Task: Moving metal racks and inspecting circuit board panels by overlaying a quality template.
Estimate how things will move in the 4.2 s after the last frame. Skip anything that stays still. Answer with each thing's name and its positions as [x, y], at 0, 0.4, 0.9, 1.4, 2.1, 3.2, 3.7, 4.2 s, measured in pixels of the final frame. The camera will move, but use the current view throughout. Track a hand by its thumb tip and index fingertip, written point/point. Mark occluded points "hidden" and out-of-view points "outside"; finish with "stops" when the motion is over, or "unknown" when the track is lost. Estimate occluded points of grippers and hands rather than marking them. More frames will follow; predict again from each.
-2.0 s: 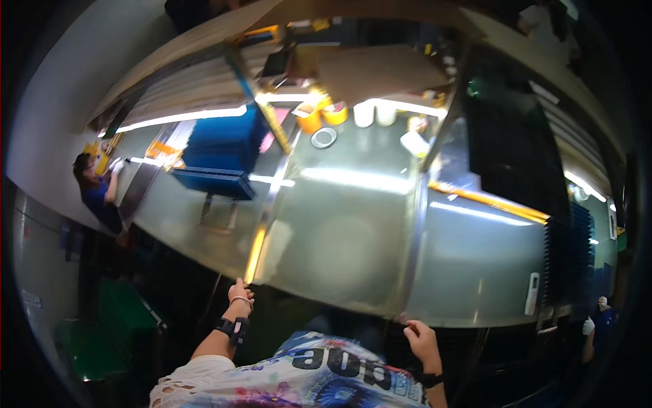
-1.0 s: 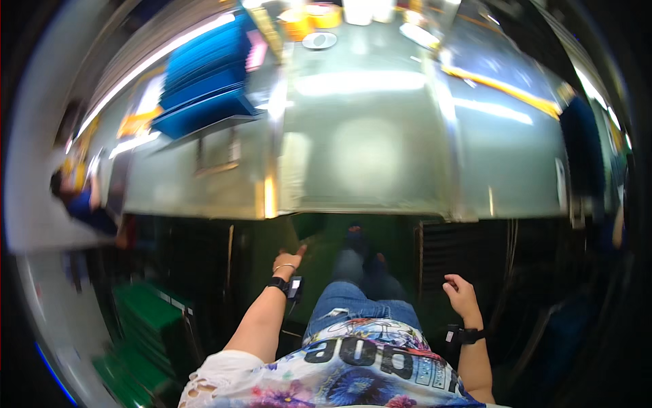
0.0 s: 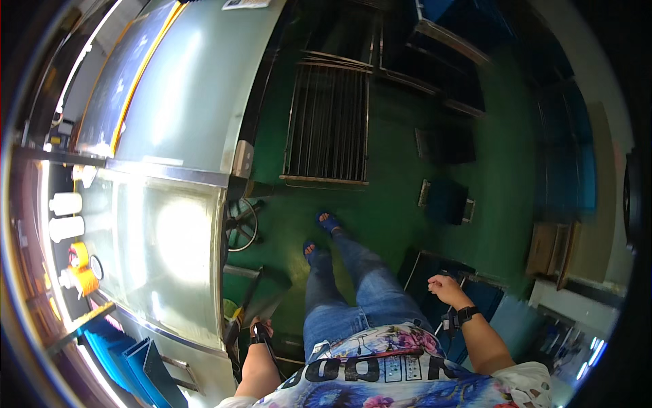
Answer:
left hand: [259, 315]/[263, 318] [263, 307]/[273, 320] [272, 268]/[274, 272] [298, 250]/[296, 241] [328, 169]/[326, 172] [426, 163]/[418, 162] [411, 171]/[402, 170] [500, 160]/[497, 159]
right hand: [431, 286]/[430, 282] [427, 311]/[425, 309] [421, 311]/[418, 312] [442, 272]/[438, 271] [402, 324]/[400, 323] [364, 311]/[361, 308] [394, 317]/[393, 315] [420, 350]/[416, 346]

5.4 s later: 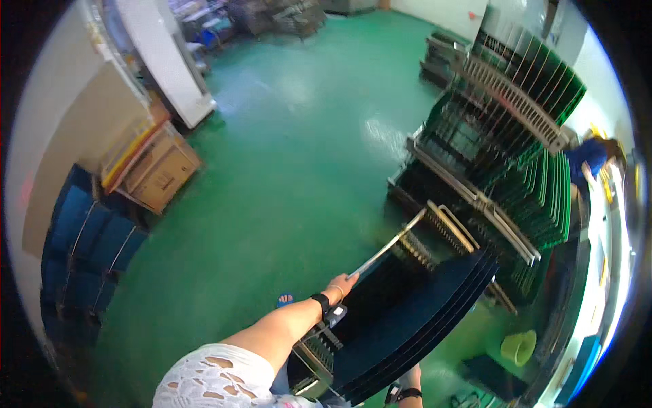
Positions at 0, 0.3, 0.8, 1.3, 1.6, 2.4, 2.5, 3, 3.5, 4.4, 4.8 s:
slotted metal rack: [392, 301] [382, 308] [313, 220] [317, 227] [321, 222] stops
blue circuit board panel: hidden hidden [358, 248] [358, 248] [358, 248] [344, 238] [344, 235] [398, 286] [434, 334] [431, 333] [428, 329]
left hand: [367, 277]/[359, 284] [348, 265]/[344, 281] [259, 195]/[259, 208] [277, 202]/[278, 211] [261, 230]/[261, 227] [265, 343]/[258, 332] [265, 343]/[258, 332] [280, 336]/[278, 339] [309, 369]/[311, 377] [338, 377]/[338, 391] [333, 376]/[338, 380]
right hand: [406, 364]/[407, 358] [413, 364]/[404, 358] [350, 272]/[346, 271] [345, 262]/[343, 261] [344, 261]/[348, 261] [340, 236]/[344, 241] [343, 234]/[348, 240] [399, 307]/[399, 315] [422, 365]/[421, 374] [422, 357]/[421, 362] [414, 353]/[413, 358]

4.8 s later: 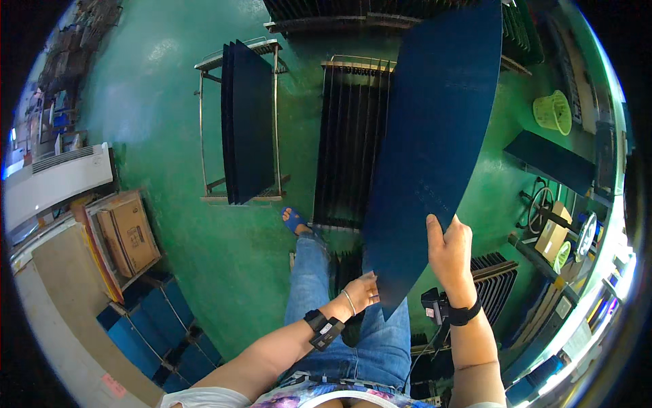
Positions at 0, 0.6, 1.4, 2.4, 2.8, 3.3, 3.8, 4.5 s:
blue circuit board panel: [435, 153] [422, 162] [396, 154] hidden hidden hidden hidden hidden
blue circuit board panel: [256, 120] [256, 120] [256, 120] [256, 120] [256, 120] [251, 126] [251, 145] [437, 164]
left hand: [374, 277]/[383, 275] [371, 276]/[379, 272] [366, 277]/[372, 276] [330, 276]/[329, 275] [303, 303]/[294, 291] [295, 306]/[284, 292] [273, 263]/[306, 262] [373, 277]/[387, 278]
right hand: [434, 219]/[438, 224] [425, 208]/[429, 209] [393, 195]/[399, 190] [369, 171]/[385, 177] [259, 135]/[267, 134] [255, 129]/[264, 129] [269, 158]/[288, 155] [427, 253]/[441, 265]

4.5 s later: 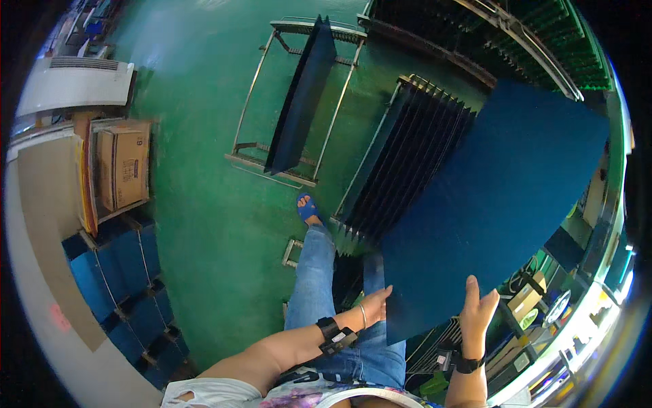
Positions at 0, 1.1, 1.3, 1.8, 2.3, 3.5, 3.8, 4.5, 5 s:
blue circuit board panel: [489, 209] [442, 187] [439, 181] [435, 182] hidden hidden hidden hidden hidden
blue circuit board panel: [306, 100] [306, 100] [306, 100] [306, 100] [306, 100] [310, 107] [301, 109] [300, 124] [298, 129]
left hand: [391, 288]/[402, 292] [376, 274]/[382, 278] [373, 277]/[380, 280] [376, 272]/[381, 275] [312, 268]/[320, 270] [264, 221]/[285, 221] [261, 237]/[280, 240] [258, 220]/[282, 223] [266, 208]/[272, 210]
right hand: [470, 279]/[472, 291] [423, 226]/[429, 225] [422, 224]/[427, 223] [425, 208]/[432, 209] [355, 155]/[356, 159] [304, 120]/[309, 126] [296, 120]/[304, 125] [289, 131]/[299, 137] [296, 141]/[307, 148]

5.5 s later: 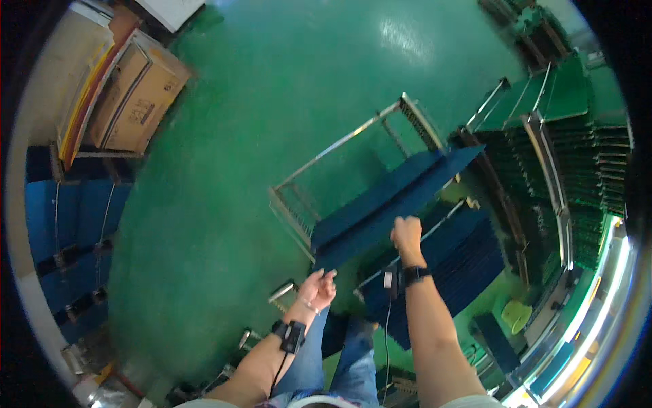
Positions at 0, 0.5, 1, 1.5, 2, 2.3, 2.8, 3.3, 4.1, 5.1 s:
blue circuit board panel: [395, 214] [396, 218] [445, 257] [511, 328] [490, 336] [474, 315] [456, 289] [447, 289] hidden hidden
left hand: [317, 270]/[327, 276] [314, 282]/[320, 289] [339, 347]/[349, 364] [251, 381]/[252, 383] [384, 255]/[370, 263] [391, 348]/[376, 362] [368, 338]/[370, 343] [365, 335]/[367, 341] [375, 324]/[357, 325] [287, 302]/[294, 304]
right hand: [394, 222]/[393, 231] [388, 222]/[388, 231] [442, 287]/[440, 295] [496, 365]/[493, 365] [468, 365]/[462, 376] [464, 348]/[459, 356] [443, 321]/[441, 322] [439, 312]/[438, 311] [441, 286]/[445, 289] [378, 206]/[381, 214]

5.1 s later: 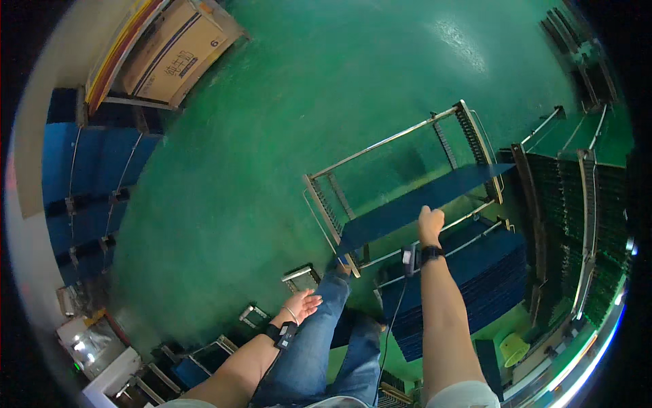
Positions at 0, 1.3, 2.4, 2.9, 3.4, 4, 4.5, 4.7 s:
blue circuit board panel: [418, 206] [493, 392] [474, 337] [474, 332] [476, 330] [477, 327] hidden hidden
left hand: [309, 288]/[316, 292] [407, 390]/[402, 396] [385, 359]/[386, 364] [387, 358]/[388, 361] [393, 361]/[392, 364] [382, 351]/[378, 348] [331, 360]/[326, 341] [319, 354]/[320, 334]
right hand: [430, 209]/[430, 217] outside [457, 371]/[456, 368] [459, 364]/[458, 362] [466, 355]/[463, 353] [467, 336]/[464, 339] [413, 336]/[411, 336] [370, 315]/[374, 309]

